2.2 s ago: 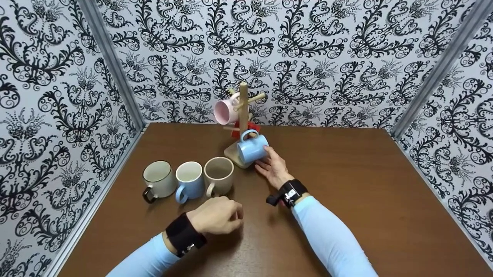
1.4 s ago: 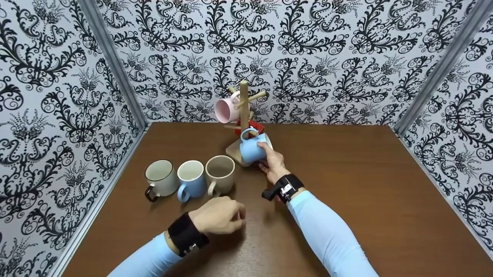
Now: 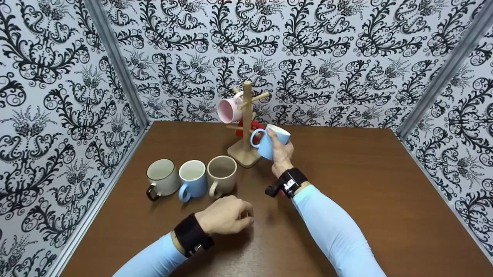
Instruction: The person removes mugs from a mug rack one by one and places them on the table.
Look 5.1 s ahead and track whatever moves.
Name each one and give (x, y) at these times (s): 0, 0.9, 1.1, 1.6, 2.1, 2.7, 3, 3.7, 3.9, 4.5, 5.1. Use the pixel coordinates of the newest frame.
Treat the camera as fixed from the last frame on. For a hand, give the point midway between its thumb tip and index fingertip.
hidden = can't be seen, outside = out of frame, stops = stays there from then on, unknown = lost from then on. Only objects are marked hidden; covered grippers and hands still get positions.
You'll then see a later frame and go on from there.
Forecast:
light blue mug: (272, 142) (282, 149) (283, 151) (282, 156) (285, 161) (280, 172) (277, 173) (274, 175) (271, 177) stops
left hand: (253, 222) (253, 207) (254, 202) (252, 195) (251, 187) (257, 181) (261, 183) (260, 187) (258, 186) (255, 189) (257, 191)
right hand: (275, 133) (283, 141) (282, 143) (281, 150) (284, 155) (277, 167) (274, 168) (271, 171) (269, 172) stops

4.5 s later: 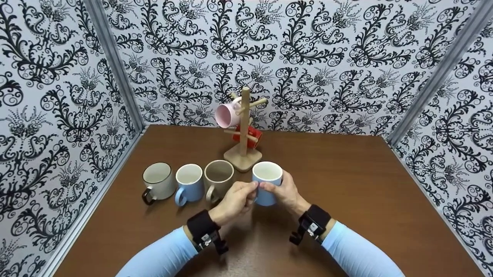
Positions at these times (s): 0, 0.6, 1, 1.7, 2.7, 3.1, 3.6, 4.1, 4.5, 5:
light blue mug: (267, 183) (267, 181) (266, 179) (261, 176) (254, 179) (250, 179) stops
right hand: (263, 179) (264, 179) (264, 182) (267, 188) (281, 191) stops

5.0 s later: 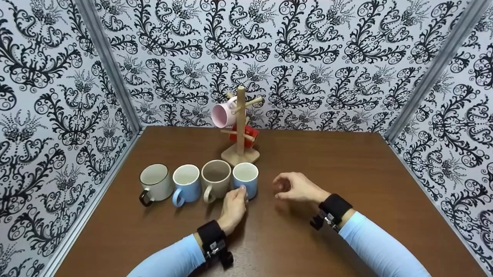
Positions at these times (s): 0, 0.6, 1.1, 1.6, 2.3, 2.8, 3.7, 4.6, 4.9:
left hand: (246, 196) (251, 200) (250, 202) (244, 204) (240, 200) (246, 184) (239, 112) (242, 117) (245, 115)
right hand: (277, 193) (277, 195) (276, 194) (277, 195) (272, 191) (271, 181) (260, 99) (256, 105) (259, 107)

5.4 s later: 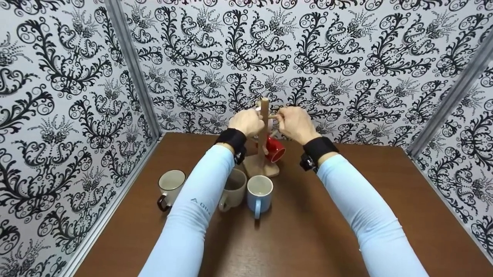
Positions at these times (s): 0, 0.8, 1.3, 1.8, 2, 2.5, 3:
wooden mug rack: (263, 140) (264, 140) (264, 140) (264, 143) (264, 143) (263, 155) (265, 154)
left hand: (261, 125) (264, 122) (261, 122) (257, 116) (270, 116) (279, 126) (281, 123)
right hand: (279, 120) (279, 126) (274, 127) (285, 114) (288, 106) (274, 109) (282, 114)

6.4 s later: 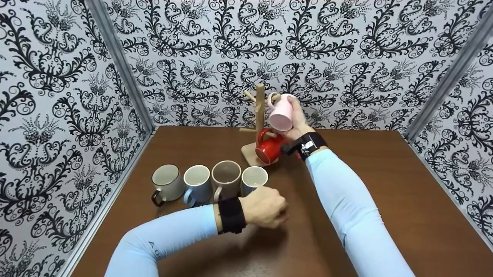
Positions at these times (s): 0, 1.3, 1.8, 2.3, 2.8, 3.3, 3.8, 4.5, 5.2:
pink mug: (282, 114) (288, 108) (290, 112) (289, 119) (294, 136) (297, 150) (296, 167) (294, 178) (293, 181)
left hand: (282, 217) (287, 222) (287, 219) (290, 217) (287, 210) (287, 201) (284, 187) (280, 182) (281, 188)
right hand: (283, 101) (289, 92) (293, 98) (291, 107) (294, 127) (297, 145) (295, 161) (292, 172) (292, 175)

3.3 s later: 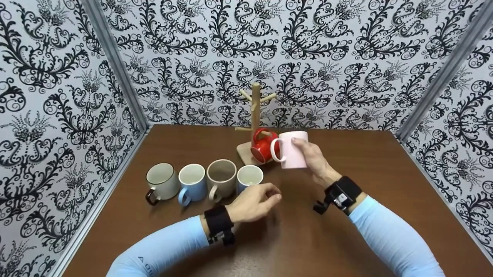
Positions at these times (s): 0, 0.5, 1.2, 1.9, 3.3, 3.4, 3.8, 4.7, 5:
pink mug: (293, 149) (291, 166) (289, 177) (288, 180) (288, 185) (288, 185) (288, 185) (283, 183) (283, 182)
left hand: (282, 200) (279, 186) (275, 180) (276, 186) (278, 196) stops
right hand: (292, 144) (290, 160) (288, 171) (288, 174) (285, 181) (286, 181) (288, 182) (297, 187) (300, 189)

